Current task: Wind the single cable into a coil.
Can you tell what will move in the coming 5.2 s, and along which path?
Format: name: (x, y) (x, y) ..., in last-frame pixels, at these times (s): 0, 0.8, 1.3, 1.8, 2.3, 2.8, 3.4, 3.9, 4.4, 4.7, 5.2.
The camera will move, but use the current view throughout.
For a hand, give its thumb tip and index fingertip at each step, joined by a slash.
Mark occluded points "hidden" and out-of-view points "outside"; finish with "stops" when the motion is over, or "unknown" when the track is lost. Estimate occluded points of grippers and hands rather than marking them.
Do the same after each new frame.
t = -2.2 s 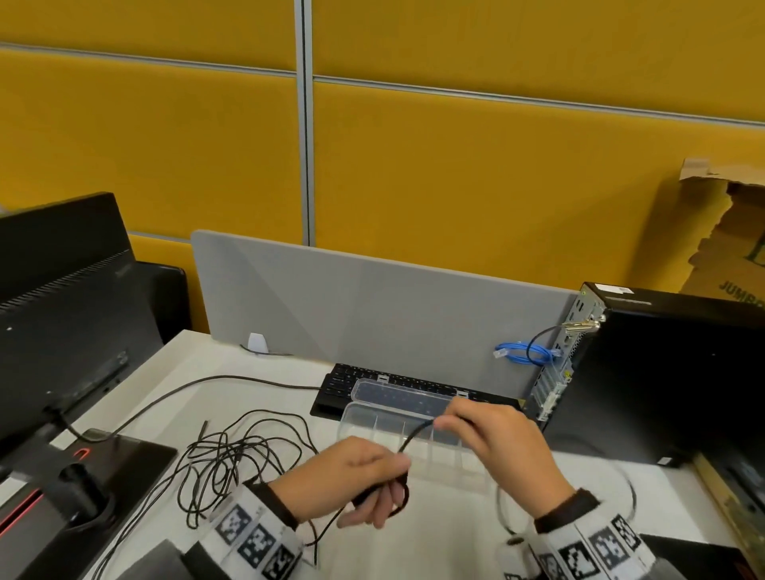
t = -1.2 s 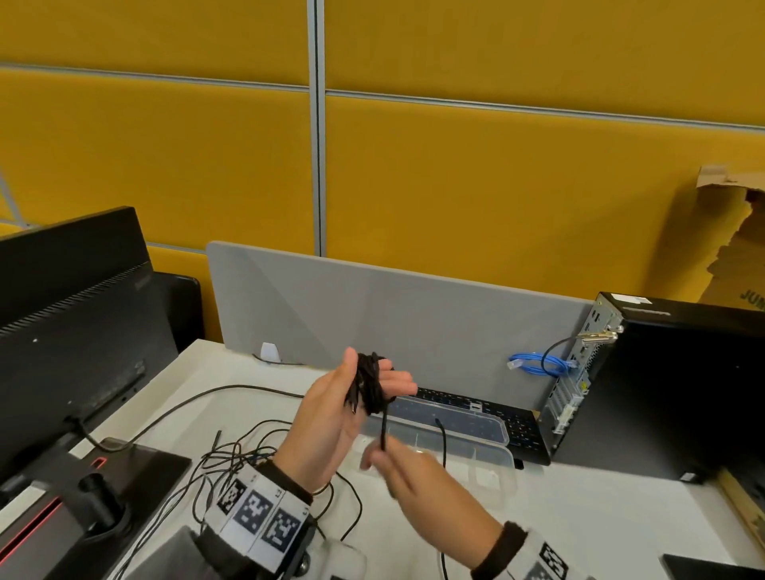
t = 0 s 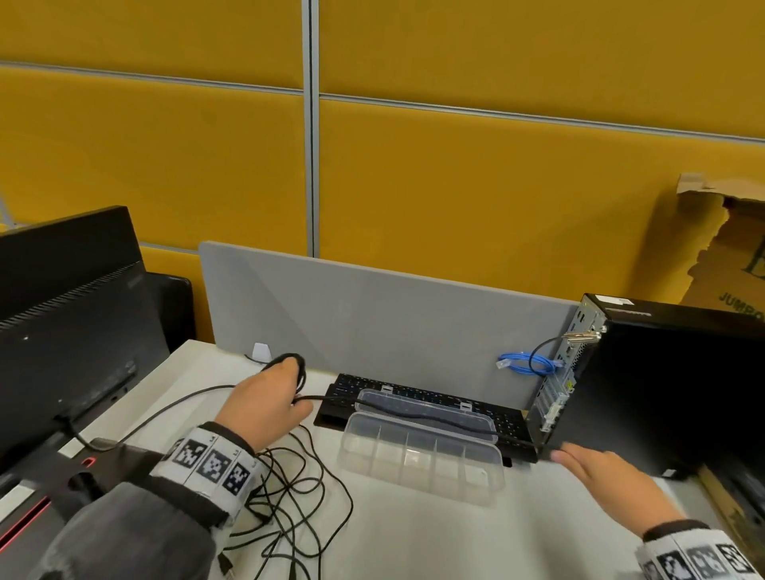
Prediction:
black cable: (290, 367) (374, 379) (388, 436) (360, 365) (379, 370) (385, 455) (388, 421) (400, 371) (391, 382) (395, 389) (406, 395)
left hand: (314, 389)/(305, 373) (387, 367)/(398, 372) (410, 448)/(400, 454) (375, 346)/(389, 364) (386, 360)/(396, 379) (398, 483)/(391, 471) (388, 404)/(401, 391) (391, 346)/(409, 343) (379, 358)/(401, 362) (387, 367)/(398, 367) (395, 372)/(411, 374)
right hand: (553, 446)/(565, 475) (393, 435)/(388, 459) (402, 411)/(408, 415) (388, 451)/(395, 459) (398, 412)/(388, 430) (384, 451)/(369, 414) (400, 402)/(402, 423) (428, 339)/(411, 339) (414, 369)/(408, 363) (407, 366)/(405, 359) (424, 364)/(412, 364)

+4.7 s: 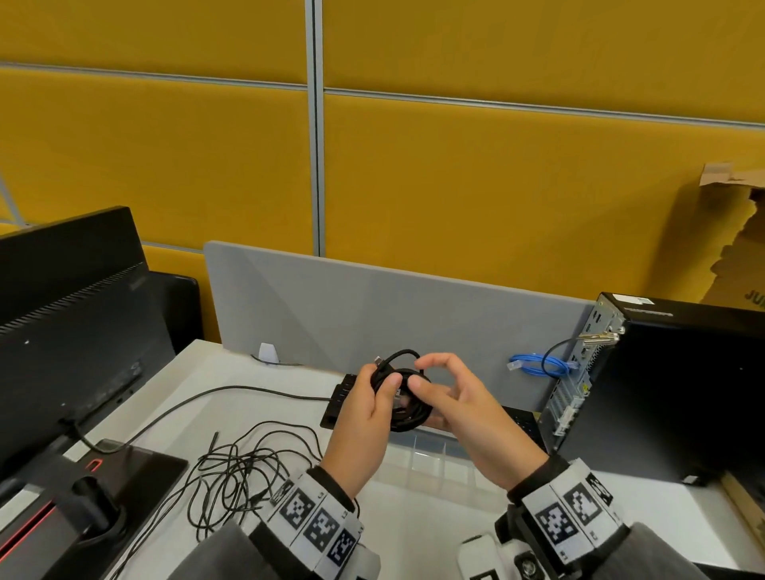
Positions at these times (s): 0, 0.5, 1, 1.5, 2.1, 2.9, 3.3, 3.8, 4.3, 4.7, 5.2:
black cable: (402, 395) (413, 401) (417, 402) (408, 396) (414, 402) (405, 405) (393, 389) (387, 383) (380, 377) (379, 375) (407, 386)
left hand: (393, 371)/(405, 372) (402, 377)/(418, 379) (407, 379)/(418, 383) (397, 368)/(410, 371) (404, 379)/(416, 379) (398, 384)/(411, 382) (391, 377)/(398, 370) (388, 365)/(383, 362) (396, 384)/(389, 355) (378, 363)/(381, 354) (400, 358)/(410, 360)
right hand: (414, 372)/(411, 363) (432, 369)/(420, 368) (429, 368)/(420, 370) (418, 376)/(423, 372) (426, 392)/(437, 384) (391, 427)/(398, 399) (383, 423)/(395, 412) (419, 423)/(419, 411) (394, 392)/(392, 411) (380, 396)/(379, 409) (438, 358)/(418, 360)

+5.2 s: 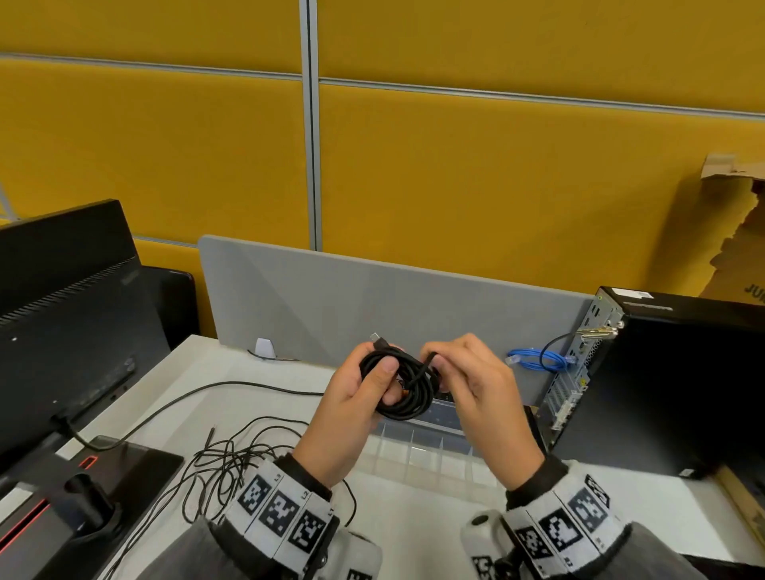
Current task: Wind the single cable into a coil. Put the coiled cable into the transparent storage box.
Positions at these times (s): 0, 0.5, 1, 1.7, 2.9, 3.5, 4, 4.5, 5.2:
black cable: (403, 383) (410, 381) (398, 376) (397, 394) (389, 436) (384, 494) (379, 465) (361, 438) (363, 446)
left hand: (395, 354)/(406, 357) (399, 358)/(418, 344) (398, 355)/(404, 350) (423, 419)/(402, 355) (413, 478)/(414, 444) (421, 522)/(407, 502) (400, 481)/(395, 471) (345, 446)/(345, 435) (349, 450)/(349, 451)
right hand: (434, 354)/(414, 356) (432, 345)/(414, 342) (401, 372)/(411, 348) (395, 397)/(404, 391) (377, 434)/(375, 416) (372, 484)/(359, 466) (373, 459)/(359, 446) (365, 426)/(358, 412) (361, 431)/(356, 415)

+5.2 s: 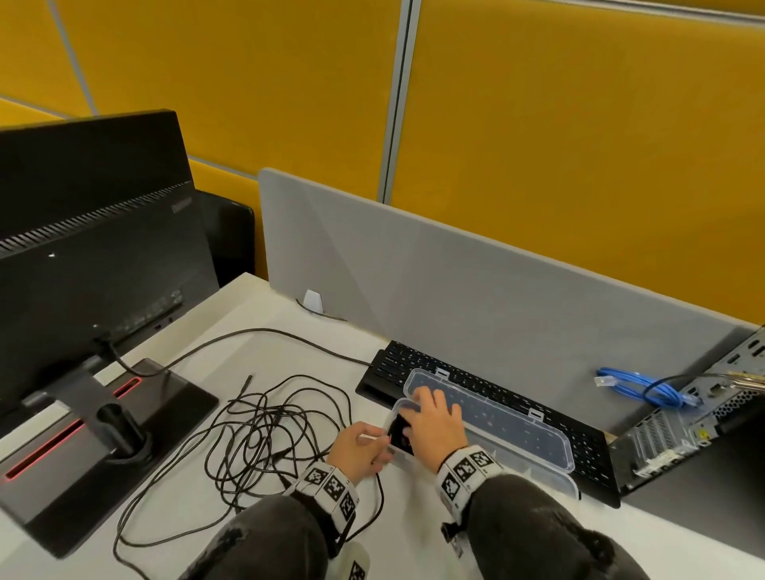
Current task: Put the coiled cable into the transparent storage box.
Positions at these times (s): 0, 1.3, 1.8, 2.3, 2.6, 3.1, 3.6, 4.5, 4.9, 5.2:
black cable: (400, 435) (412, 467) stops
black cable: hidden (539, 505) (505, 438) (466, 459) (468, 501) (463, 476) (449, 460) (475, 481) (456, 524) (465, 420)
left hand: (385, 437)/(384, 436) (316, 418)/(304, 440) (419, 433)/(403, 461) (453, 372)/(496, 382) (480, 452)/(475, 496) (480, 448)/(483, 479) (463, 419)/(485, 442) (491, 448)/(525, 495) (485, 473)/(490, 541) (484, 409)/(509, 434)
right hand: (401, 419)/(399, 398) outside (564, 439)/(569, 489) (448, 485)/(438, 487) (504, 506)/(499, 502) (485, 518)/(476, 497) (437, 564)/outside (480, 462)/(460, 480) (478, 489)/(498, 528) (445, 517)/(462, 566)

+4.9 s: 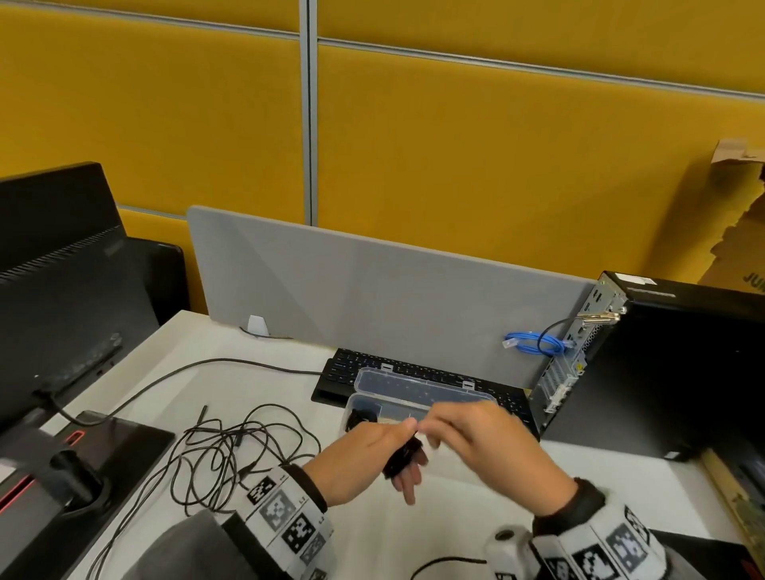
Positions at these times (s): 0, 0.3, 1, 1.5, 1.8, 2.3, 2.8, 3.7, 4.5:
black cable: (402, 457) (396, 378) (273, 334) (391, 375) (384, 414) (414, 420) (391, 420) (368, 376) (413, 448)
left hand: (417, 414)/(430, 465) (405, 361)/(426, 377) (266, 304)/(285, 342) (383, 339)/(426, 361) (389, 362)/(417, 410) (435, 430)/(452, 424) (410, 396)/(426, 424) (382, 364)/(399, 367) (423, 433)/(414, 433)
right hand: (412, 424)/(431, 450) (394, 459)/(413, 492) (574, 413)/(566, 418) (401, 408)/(397, 438) (413, 411)/(420, 442) (428, 381)/(427, 404) (425, 379)/(415, 394) (371, 485)/(366, 498) (410, 425)/(417, 445)

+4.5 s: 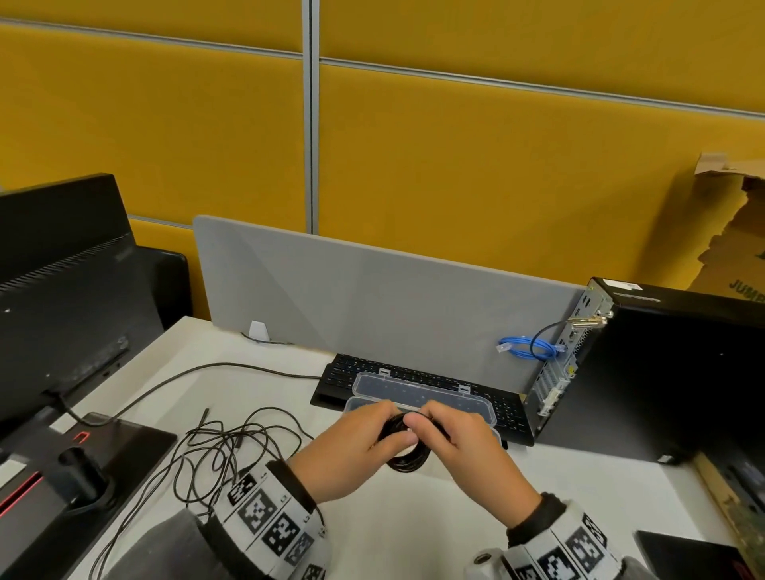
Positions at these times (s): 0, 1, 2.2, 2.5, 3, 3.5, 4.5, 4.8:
black cable: (406, 442) (391, 391) (366, 375) (365, 379) (374, 370) (388, 381) (391, 383) (394, 384)
left hand: (416, 428)/(407, 429) (376, 384)/(382, 380) (378, 365)/(371, 375) (375, 367)/(370, 352) (386, 371)/(387, 350) (388, 368)/(385, 360) (389, 361)/(393, 362) (387, 361)/(391, 367)
right hand: (404, 420)/(410, 439) (405, 369)/(399, 367) (387, 391)/(374, 385) (377, 376)/(385, 402) (390, 373)/(391, 390) (407, 401)/(403, 390) (397, 362)/(406, 352) (393, 368)/(392, 384)

